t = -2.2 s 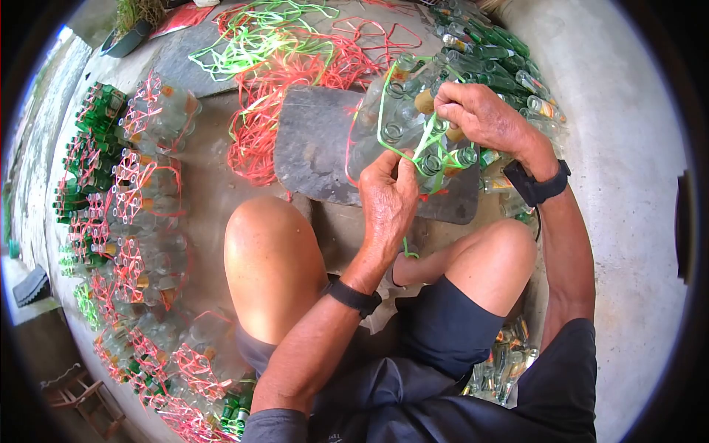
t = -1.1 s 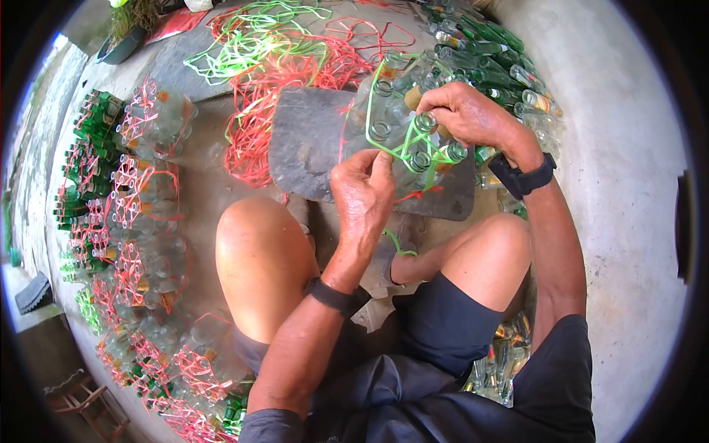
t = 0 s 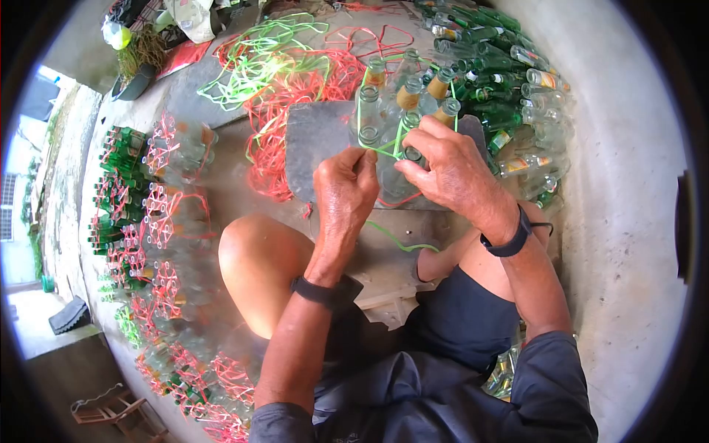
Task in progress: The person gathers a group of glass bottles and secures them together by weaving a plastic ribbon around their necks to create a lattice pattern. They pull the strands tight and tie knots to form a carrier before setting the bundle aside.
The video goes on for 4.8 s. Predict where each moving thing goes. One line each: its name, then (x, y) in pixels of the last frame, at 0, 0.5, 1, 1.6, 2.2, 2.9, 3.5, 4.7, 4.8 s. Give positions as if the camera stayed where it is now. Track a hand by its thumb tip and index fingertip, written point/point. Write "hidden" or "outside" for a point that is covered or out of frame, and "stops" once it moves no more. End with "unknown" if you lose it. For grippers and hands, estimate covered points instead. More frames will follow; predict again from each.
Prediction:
bundle of clear glass bottles: (403, 126) (406, 127) (411, 120) (415, 115) (410, 116) (411, 116) (400, 119) (393, 125) (393, 125)
left hand: (370, 155)/(368, 159) (363, 149)/(359, 153) (369, 133)/(361, 137) (377, 119)/(371, 117) (362, 120)/(360, 120) (352, 129)/(346, 130) (351, 132)/(347, 137) (370, 130)/(366, 136) (370, 130)/(366, 136)
right hand: (405, 166)/(413, 146) (406, 166)/(416, 151) (407, 168)/(411, 151) (405, 167)/(413, 159) (407, 171)/(417, 157) (409, 169)/(421, 158) (406, 173)/(415, 151) (389, 129)/(376, 127) (391, 130)/(377, 127)

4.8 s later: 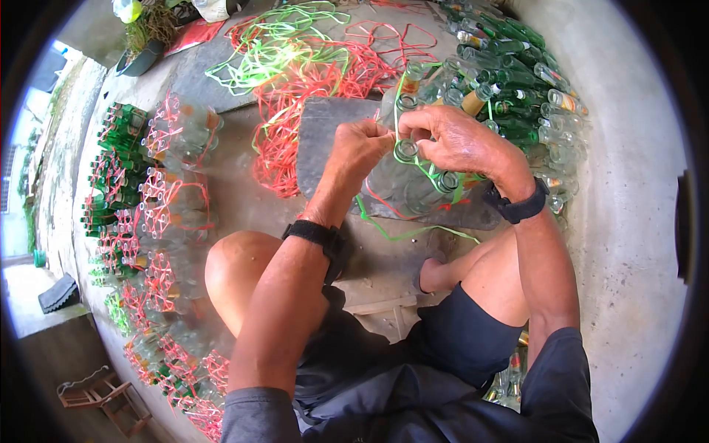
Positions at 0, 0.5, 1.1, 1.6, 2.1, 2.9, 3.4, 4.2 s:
bundle of clear glass bottles: (427, 140) (426, 141) (427, 142) (427, 140) (428, 139) (429, 140) (435, 137) (442, 133)
green plastic ribbon: (418, 162) (418, 161) (423, 152) (429, 147) (430, 147) (430, 152) (431, 149) (428, 142)
left hand: (397, 138)/(391, 145) (403, 132)/(399, 143) (409, 130)/(399, 149) (404, 126)/(397, 146) (403, 128)/(398, 145) (393, 140)/(392, 141) (383, 138)/(378, 136) (385, 124)/(385, 105)
right hand: (424, 144)/(409, 139) (427, 143)/(426, 136) (435, 134)/(446, 131) (459, 134)/(465, 132) (459, 123)/(461, 125) (463, 131)/(452, 128) (477, 147)/(473, 141) (431, 191)/(453, 185)

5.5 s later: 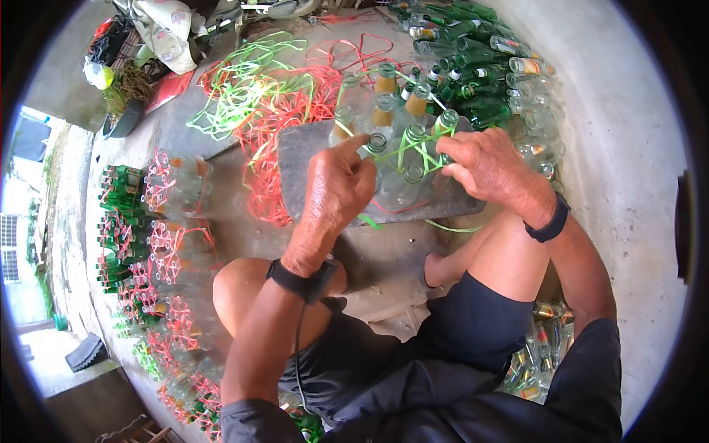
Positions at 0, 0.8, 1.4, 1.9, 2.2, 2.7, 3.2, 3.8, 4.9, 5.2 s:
bundle of clear glass bottles: (393, 135) (399, 138) (398, 140) (398, 147) (398, 147) (400, 144) (408, 143) (411, 141) (409, 148) (403, 150)
green plastic ribbon: (403, 148) (405, 154) (415, 157) (435, 158) (435, 155) (435, 152) (438, 154) (443, 147) (429, 147) (427, 149)
left hand: (364, 165)/(363, 142) (370, 169)/(369, 148) (382, 177)/(379, 157) (422, 187)/(409, 168) (426, 182)/(410, 162) (422, 184)/(411, 166) (418, 178)/(409, 156) (423, 153)/(413, 152) (418, 144)/(404, 139) (415, 144)/(402, 138)
right hand: (446, 170)/(453, 155) (417, 193)/(435, 180) (428, 185)/(447, 177) (458, 174)/(463, 158) (461, 167)/(464, 153) (460, 166)/(463, 153) (462, 163)/(460, 154) (455, 166)/(454, 154) (452, 171)/(451, 168) (446, 173)/(444, 170)

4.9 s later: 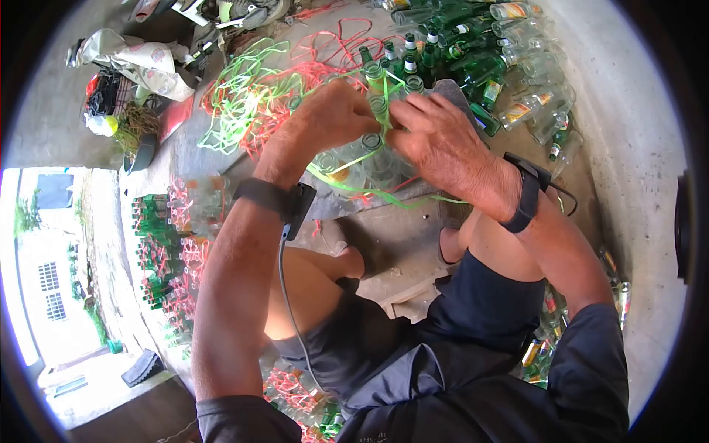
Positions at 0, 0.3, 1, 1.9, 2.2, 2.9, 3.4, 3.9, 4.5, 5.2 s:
bundle of clear glass bottles: (357, 133) (355, 136) (355, 138) (347, 135) (346, 137) (343, 142) (341, 144) (334, 144) (331, 145) (339, 144)
green plastic ribbon: (381, 126) (381, 128) (379, 123) (371, 127) (362, 149) (359, 163) (364, 163) (358, 163) (353, 164) (352, 164)
left hand: (370, 125)/(359, 124) (368, 126)/(358, 123) (353, 134)/(351, 132) (350, 151)/(351, 157) (352, 164)/(355, 165) (357, 181)/(356, 175) (366, 182)/(364, 177) (361, 170)/(363, 168) (356, 168)/(365, 176) (356, 168)/(364, 179)
right hand: (410, 145)/(409, 142) (406, 149)/(404, 145) (403, 140)/(403, 141) (382, 149)/(387, 142) (385, 152)/(384, 142) (385, 152)/(378, 137) (383, 152)/(375, 134) (382, 139)/(367, 124) (356, 135)/(345, 137) (375, 150)/(376, 153)

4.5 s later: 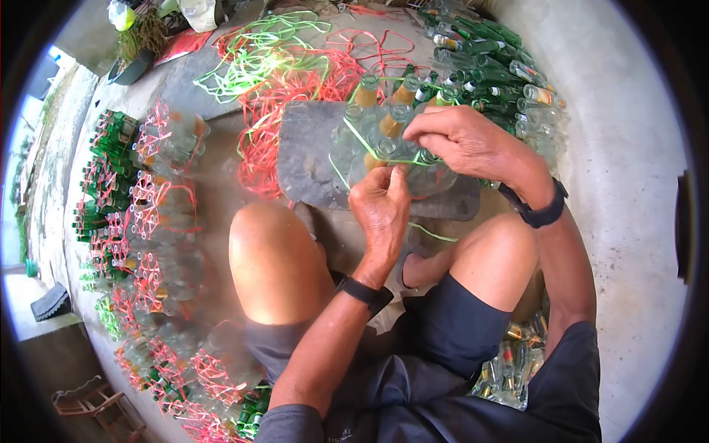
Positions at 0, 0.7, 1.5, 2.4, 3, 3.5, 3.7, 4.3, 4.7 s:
green plastic ribbon: (403, 162) (394, 161) (404, 158) (409, 137) (408, 136) (406, 136) (406, 135) (405, 141) (403, 143)
right hand: (431, 138)/(416, 135) (427, 158)/(422, 162) (438, 138)/(429, 133) (417, 97)/(421, 91) (409, 101)/(406, 96) (402, 98)/(394, 94) (398, 93)/(390, 91) (398, 101)/(393, 104) (400, 101)/(398, 105)

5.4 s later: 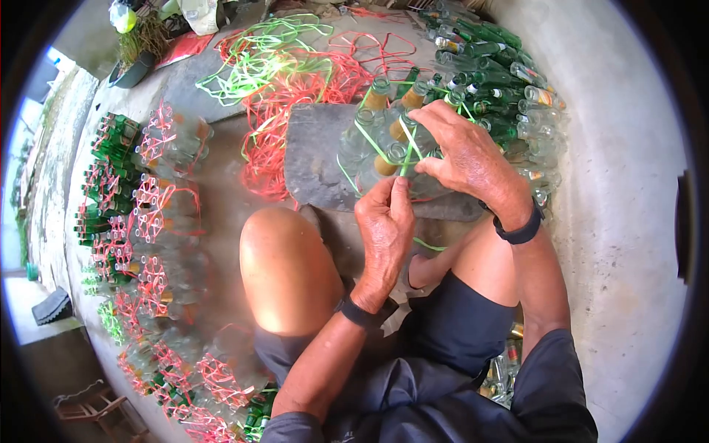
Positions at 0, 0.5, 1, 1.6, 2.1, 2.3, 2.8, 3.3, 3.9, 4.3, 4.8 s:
bundle of clear glass bottles: (402, 140) (412, 141) (416, 138) (421, 139) (419, 140) (416, 141) (416, 143) (412, 142) (410, 140) (404, 141) (404, 142)
green plastic ribbon: (409, 153) (408, 156) (415, 151) (407, 143) (404, 143) (400, 144) (408, 147) (405, 151) (403, 153) (379, 150) (380, 149)
left hand: (403, 178)/(408, 183) (395, 187)/(395, 192) (397, 169)/(393, 176) (393, 121)/(384, 125) (380, 135)/(373, 140) (373, 140)/(366, 139) (377, 154)/(375, 148) (373, 161)/(372, 159) (371, 157)/(369, 156) (373, 148)/(369, 148) (375, 145)/(370, 154)
right hand: (428, 157)/(417, 115) (432, 152)/(421, 120) (432, 153)/(424, 124) (431, 150)/(417, 118) (430, 155)/(421, 124) (428, 155)/(418, 124) (426, 157)/(419, 124) (424, 157)/(418, 122) (430, 142)/(420, 114) (402, 134)/(389, 136) (401, 144)/(387, 146)

